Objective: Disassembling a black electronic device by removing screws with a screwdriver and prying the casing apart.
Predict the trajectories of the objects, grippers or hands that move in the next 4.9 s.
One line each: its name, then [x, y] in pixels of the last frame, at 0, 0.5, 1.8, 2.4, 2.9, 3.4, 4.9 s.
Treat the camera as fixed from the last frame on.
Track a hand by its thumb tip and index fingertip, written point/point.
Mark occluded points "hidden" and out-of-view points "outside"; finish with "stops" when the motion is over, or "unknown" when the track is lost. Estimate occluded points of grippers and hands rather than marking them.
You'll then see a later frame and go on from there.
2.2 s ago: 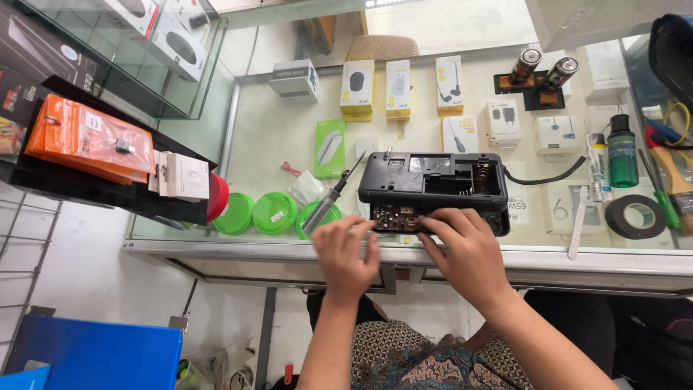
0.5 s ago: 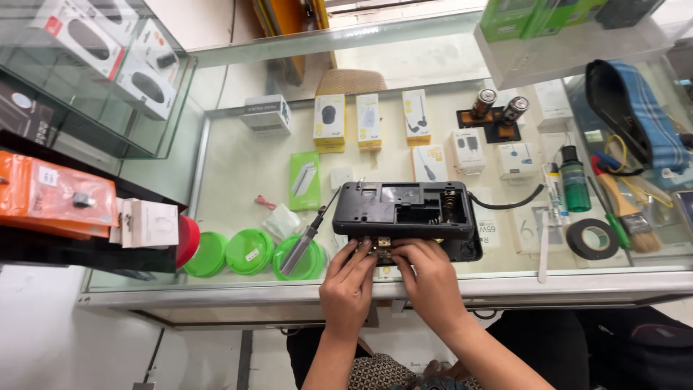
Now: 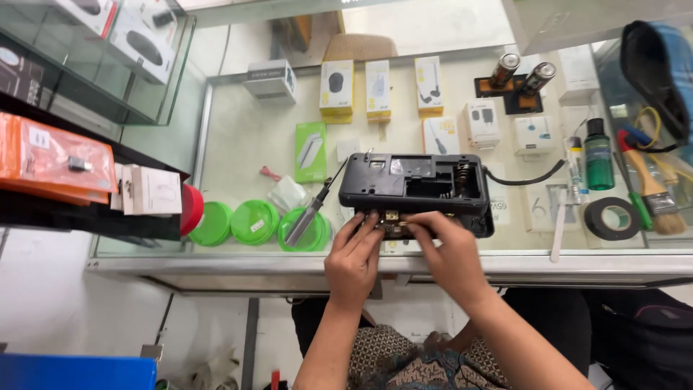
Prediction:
black radio back cover: [414, 182] [414, 182] [433, 147] [441, 140] [442, 136] [433, 138] [468, 138]
radio body with circuit board and speaker: [420, 223] [425, 225] [424, 207] stops
left hand: [378, 232]/[384, 230] [381, 233]/[385, 230] [371, 146]/[365, 132] [374, 122]/[371, 120] [375, 111]/[375, 115] [366, 112]/[367, 118] [454, 223]/[436, 219]
right hand: [408, 226]/[404, 221] [515, 217]/[508, 213] [502, 222]/[498, 218] [502, 223]/[497, 218] [497, 227]/[493, 216] [472, 244]/[475, 235] [463, 210]/[459, 210]

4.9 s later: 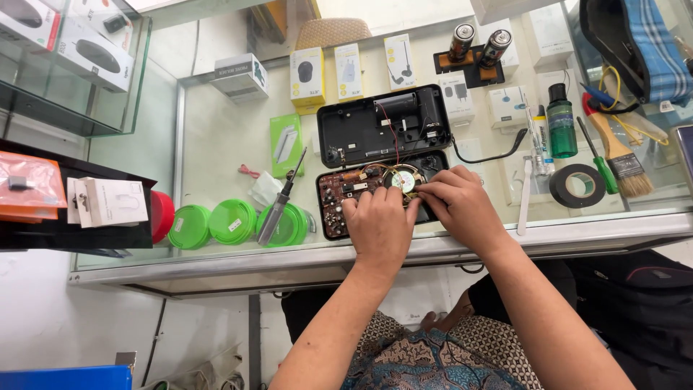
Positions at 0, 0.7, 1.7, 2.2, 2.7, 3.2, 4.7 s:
left hand: [415, 205]/[395, 202] [395, 197]/[393, 195] [396, 200]/[396, 194] [395, 199]/[395, 193] [399, 188]/[395, 198] [396, 186]/[394, 194] [405, 186]/[405, 167]
right hand: [422, 191]/[418, 191] [422, 188]/[421, 188] [420, 186]/[420, 187] [423, 186]/[419, 186] [420, 195]/[420, 187] [446, 177]/[441, 171] [451, 186]/[454, 168]

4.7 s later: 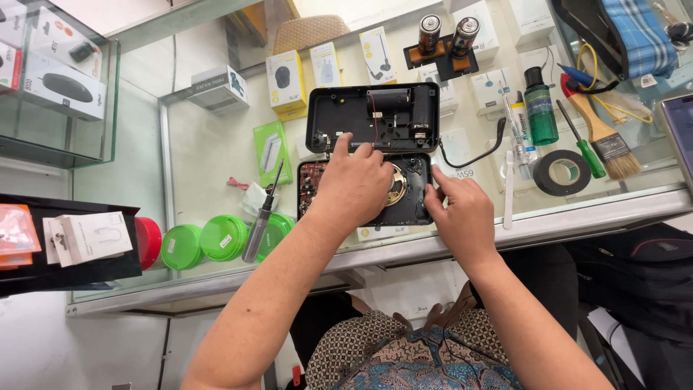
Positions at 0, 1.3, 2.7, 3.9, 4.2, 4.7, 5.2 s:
radio body with circuit board and speaker: [370, 191] [363, 195] [352, 194] [358, 194] [372, 209] [372, 215] [371, 217]
left hand: [384, 191]/[381, 171] [332, 220]/[333, 205] [338, 224]/[321, 201] [338, 223]/[318, 199] [352, 243]/[337, 231] [315, 238]/[315, 225] [302, 232]/[305, 209]
right hand: [429, 187]/[430, 168] [427, 189]/[427, 180] [393, 172]/[390, 168] [405, 152]/[404, 153] [419, 168]/[413, 149] [421, 187]/[418, 173] [391, 175]/[367, 165]

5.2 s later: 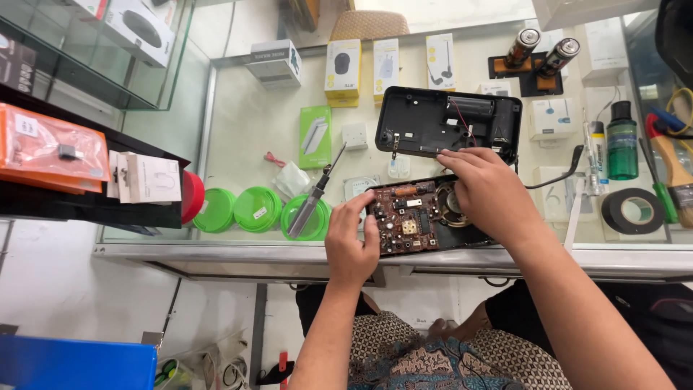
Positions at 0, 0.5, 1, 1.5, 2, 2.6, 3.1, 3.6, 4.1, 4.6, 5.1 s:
radio body with circuit board and speaker: [435, 216] [440, 210] [442, 208] [440, 208] [446, 201] stops
gray-handled screwdriver: [315, 195] [315, 195] [315, 195] [315, 195] [315, 195] [315, 195] [305, 187] [326, 193] [334, 199] stops
left hand: [367, 217]/[375, 194] [363, 219]/[372, 193] [347, 213]/[355, 203] [352, 215]/[363, 209] [394, 261]/[365, 220] [328, 221]/[311, 198] [301, 213]/[290, 206] [323, 218]/[316, 210] [330, 220]/[321, 211] stops
right hand: [464, 178]/[442, 163] [468, 170]/[462, 167] [475, 162]/[465, 162] [475, 182]/[461, 161] [507, 200]/[494, 185] [509, 223]/[516, 200] [470, 186]/[463, 172] [455, 194]/[453, 170] [475, 180]/[473, 180] [585, 160]/[581, 159] [593, 175]/[599, 170]

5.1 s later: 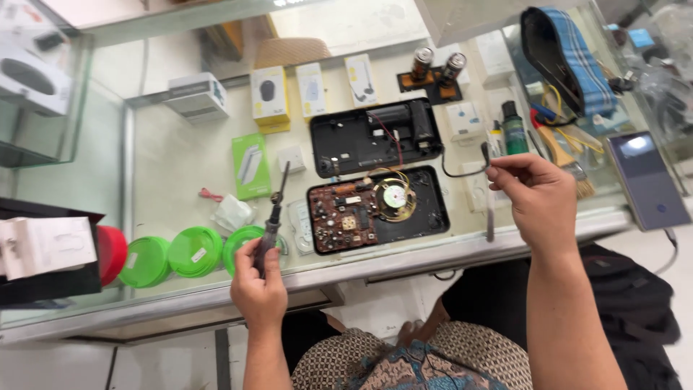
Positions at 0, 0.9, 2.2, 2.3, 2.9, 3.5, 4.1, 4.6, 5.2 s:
gray-handled screwdriver: [272, 226] [241, 230] [239, 230] [241, 231] [242, 231] [244, 231] [247, 231] [247, 233] [267, 265]
left hand: [272, 251]/[260, 242] [247, 257]/[243, 249] [242, 257]/[239, 250] [242, 258]/[238, 251] [244, 260]/[239, 251] [243, 258]/[239, 250] [246, 258]/[241, 251] [247, 258]/[241, 251] [272, 285]/[265, 272]
right hand: [490, 169]/[493, 163] [376, 162]/[370, 148] [379, 146]/[374, 141] [377, 144]/[374, 140] [311, 101]/[314, 103] [318, 128]/[307, 112] [344, 167]/[349, 162] [338, 133]/[339, 133] [387, 275]/[374, 262]

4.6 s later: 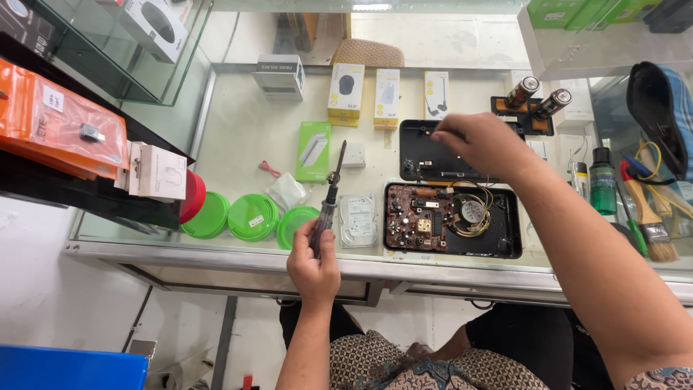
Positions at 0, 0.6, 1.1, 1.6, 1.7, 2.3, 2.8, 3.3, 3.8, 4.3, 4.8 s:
gray-handled screwdriver: [328, 207] [345, 241] [440, 301] [371, 286] [339, 267] [340, 224] [358, 215] [391, 225] [406, 220] [433, 221] [427, 226]
left hand: [325, 231]/[319, 223] [349, 261]/[341, 248] [434, 345]/[421, 301] [363, 295]/[362, 278] [322, 267]/[333, 259] [361, 226]/[340, 213] [377, 219]/[360, 204] [408, 234]/[401, 207] [409, 237]/[413, 185] [451, 247]/[431, 201] [436, 238]/[442, 239]
right hand: [439, 134]/[437, 135] [463, 280]/[450, 265] [455, 287]/[444, 261] [411, 309]/[395, 288] [439, 301]/[425, 286] [434, 251]/[434, 217] stops

